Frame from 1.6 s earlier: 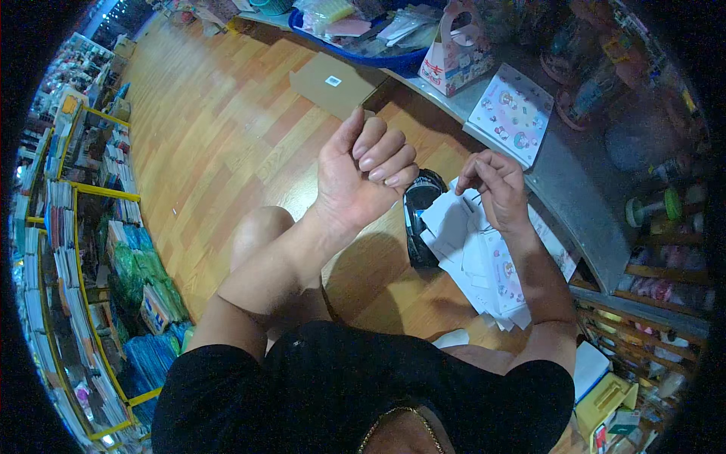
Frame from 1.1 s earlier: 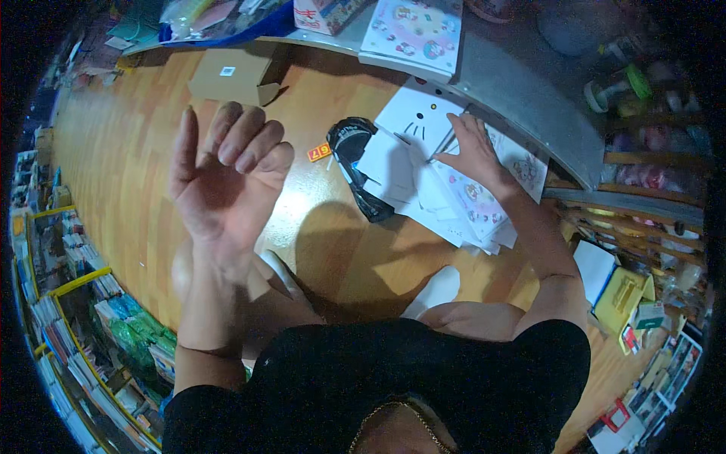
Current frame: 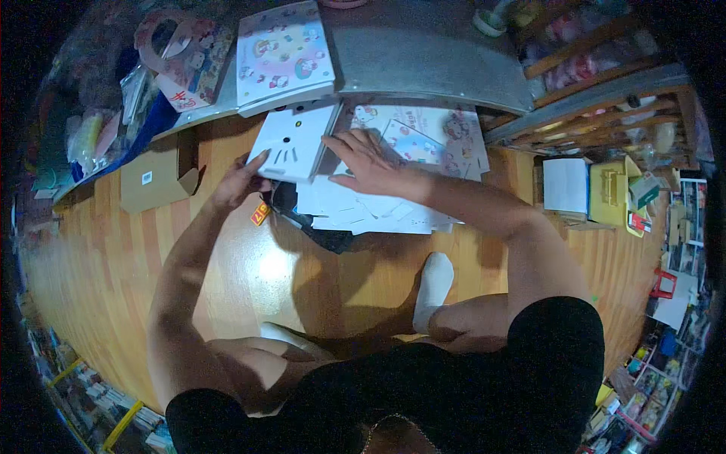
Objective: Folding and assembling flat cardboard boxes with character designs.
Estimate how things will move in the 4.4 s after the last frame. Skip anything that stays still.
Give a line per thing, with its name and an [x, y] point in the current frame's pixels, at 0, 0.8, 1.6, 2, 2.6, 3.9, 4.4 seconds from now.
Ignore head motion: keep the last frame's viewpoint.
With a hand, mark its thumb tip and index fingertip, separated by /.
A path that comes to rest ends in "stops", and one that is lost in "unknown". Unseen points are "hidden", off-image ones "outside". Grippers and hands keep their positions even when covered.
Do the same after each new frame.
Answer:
white Hello Kitty face box with red bow: [297, 136] [337, 154] [423, 45] stops
pastel cartoon-patterned assembled box: [417, 151] [417, 151] [417, 151] [417, 151] [414, 175] [483, 41] [483, 41]
flat Hello Kitty box blank with pink print: [445, 132] [445, 132] [445, 132] [445, 132] [445, 132] [445, 132] [406, 147]
left hand: [265, 155]/[272, 159] [226, 189]/[252, 190] [283, 190]/[286, 197] [290, 193]/[289, 197] [288, 198]/[288, 202] [284, 211]/[282, 212] [293, 221]/[287, 217]
right hand: [338, 178]/[329, 137] [411, 118]/[397, 97] [497, 65]/[500, 58] [430, 188]/[428, 130] [425, 177]/[437, 143] [463, 151]/[478, 148] [455, 155]/[477, 148]

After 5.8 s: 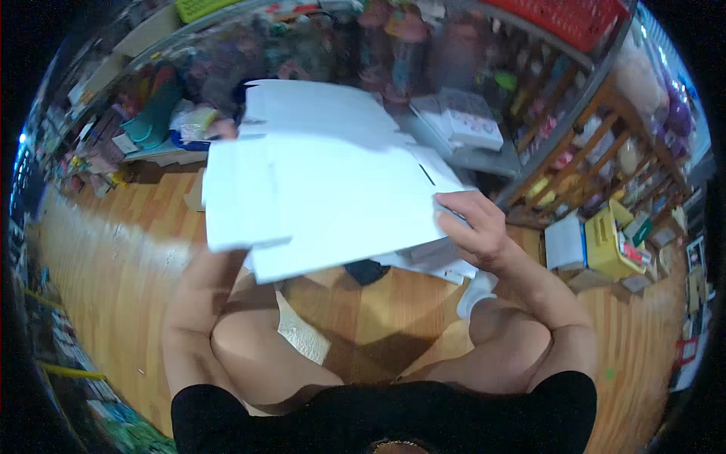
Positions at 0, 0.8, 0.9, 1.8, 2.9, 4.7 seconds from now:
flat Hello Kitty box blank with pink print: [335, 182] [379, 128] [380, 130] [410, 177] [409, 201] [385, 174]
left hand: [255, 136]/[267, 131] [325, 163]/[318, 135] [322, 162]/[319, 139] [355, 201]/[358, 192] [394, 232]/[372, 174] [357, 190]/[343, 158]
right hand: [449, 227]/[442, 214] [455, 186]/[443, 171] [455, 188]/[453, 167] [457, 202]/[449, 185] [433, 220]/[429, 207] [420, 180]/[425, 169]

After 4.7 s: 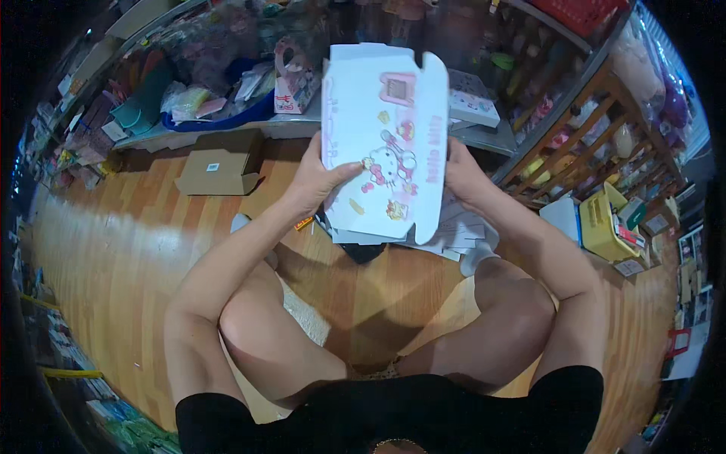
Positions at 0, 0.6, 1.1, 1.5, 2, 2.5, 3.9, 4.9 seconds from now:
flat Hello Kitty box blank with pink print: [383, 148] [395, 129] [404, 135] [414, 151] [414, 151] [396, 161] [392, 214] [379, 162]
left hand: [358, 162]/[341, 131] [371, 174]/[339, 125] [378, 187]/[353, 132] [382, 197]/[360, 144] [384, 174]/[331, 93] [368, 162]/[316, 81] [386, 202]/[399, 152] [351, 157]/[327, 114]
right hand: [421, 152]/[424, 142] [454, 132]/[497, 86] [423, 158]/[459, 86] [435, 157]/[465, 99] [461, 135]/[454, 119] [444, 144]/[441, 129] [401, 171]/[396, 198] [451, 152]/[472, 99]

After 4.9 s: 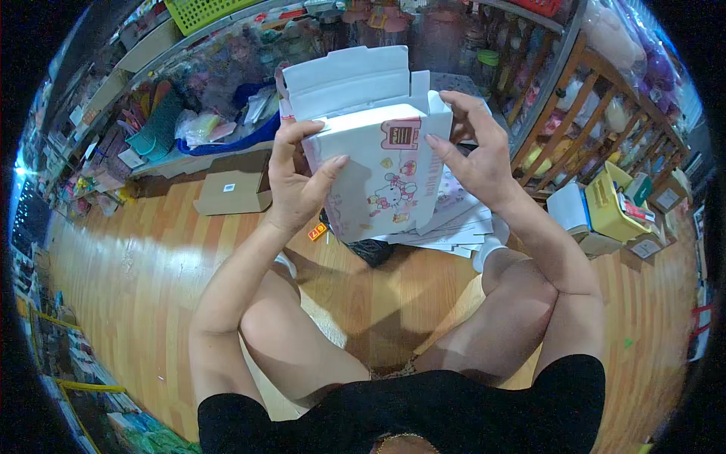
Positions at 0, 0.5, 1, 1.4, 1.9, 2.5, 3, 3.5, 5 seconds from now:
flat Hello Kitty box blank with pink print: [369, 161] [391, 177] [379, 197] [372, 184] [370, 177] [336, 130] [379, 165] [388, 191] [405, 189]
left hand: [344, 159]/[319, 125] [365, 179]/[352, 144] [358, 170]/[343, 141] [349, 183]/[336, 144] [345, 179]/[348, 168] [372, 220]/[379, 232] [343, 182]/[352, 171] [360, 188]/[324, 120] [325, 174]/[345, 157]
right hand: [433, 145]/[445, 94] [435, 144]/[448, 87] [424, 169]/[433, 151] [424, 196]/[427, 184] [417, 216]/[430, 180] [421, 193]/[421, 172] [422, 189]/[428, 142] [448, 133]/[447, 127] [466, 121]/[481, 93]

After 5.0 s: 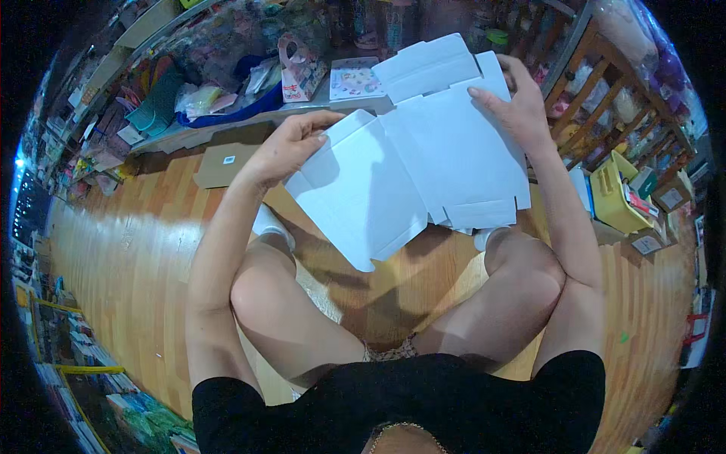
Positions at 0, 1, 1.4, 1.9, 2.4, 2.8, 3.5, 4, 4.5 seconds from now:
pastel cartoon-patterned assembled box: [466, 60] [466, 60] [466, 60] [466, 60] [466, 60] [466, 60] [466, 60] [453, 50] [466, 46]
flat Hello Kitty box blank with pink print: [408, 157] [391, 120] [410, 67] [370, 69] [351, 79] [337, 77] [300, 97] [379, 189] [405, 205]
left hand: [327, 140]/[347, 123] [290, 97]/[264, 69] [284, 94]/[294, 94] [308, 95]/[335, 85] [290, 104]/[313, 99] [256, 99]/[294, 85] [227, 126]/[243, 119] [343, 172]/[341, 167] [375, 171]/[377, 180]
right hand: [474, 92]/[489, 65] [472, 92]/[468, 85] [496, 73]/[491, 65] [461, 71]/[458, 64] [397, 126]/[406, 108] [401, 118]/[404, 105] [467, 114]/[465, 97] [487, 91]/[486, 79] [511, 92]/[509, 90]

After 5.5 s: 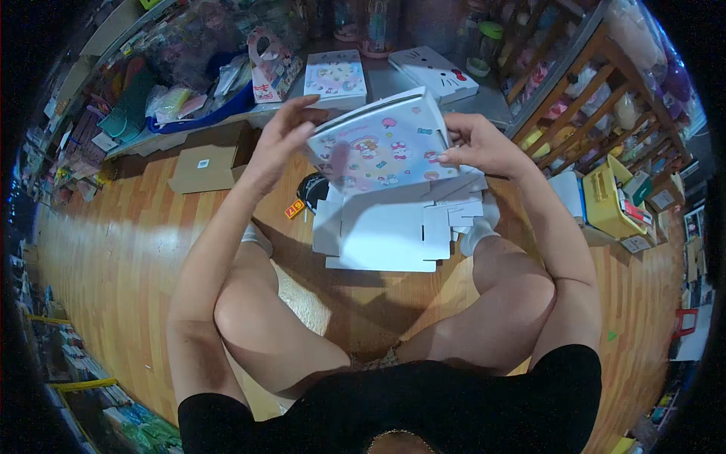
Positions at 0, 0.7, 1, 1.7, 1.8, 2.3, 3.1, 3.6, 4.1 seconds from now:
pastel cartoon-patterned assembled box: [380, 145] [378, 171] [371, 183] [377, 143] [376, 132] [372, 128] [392, 144] [375, 217] [386, 237]
left hand: [310, 125]/[320, 104] [349, 148]/[360, 145] [343, 138]/[354, 151] [342, 134]/[340, 133] [325, 128]/[323, 123] [295, 109]/[296, 96] [334, 148]/[318, 93] [346, 151]/[338, 140] [352, 169]/[348, 157]
right hand: [438, 158]/[429, 137] [438, 167]/[419, 137] [432, 144]/[420, 124] [391, 142]/[417, 104] [413, 132]/[426, 104] [441, 128]/[436, 112] [448, 125]/[450, 99] [421, 153]/[406, 131] [429, 162]/[410, 150]

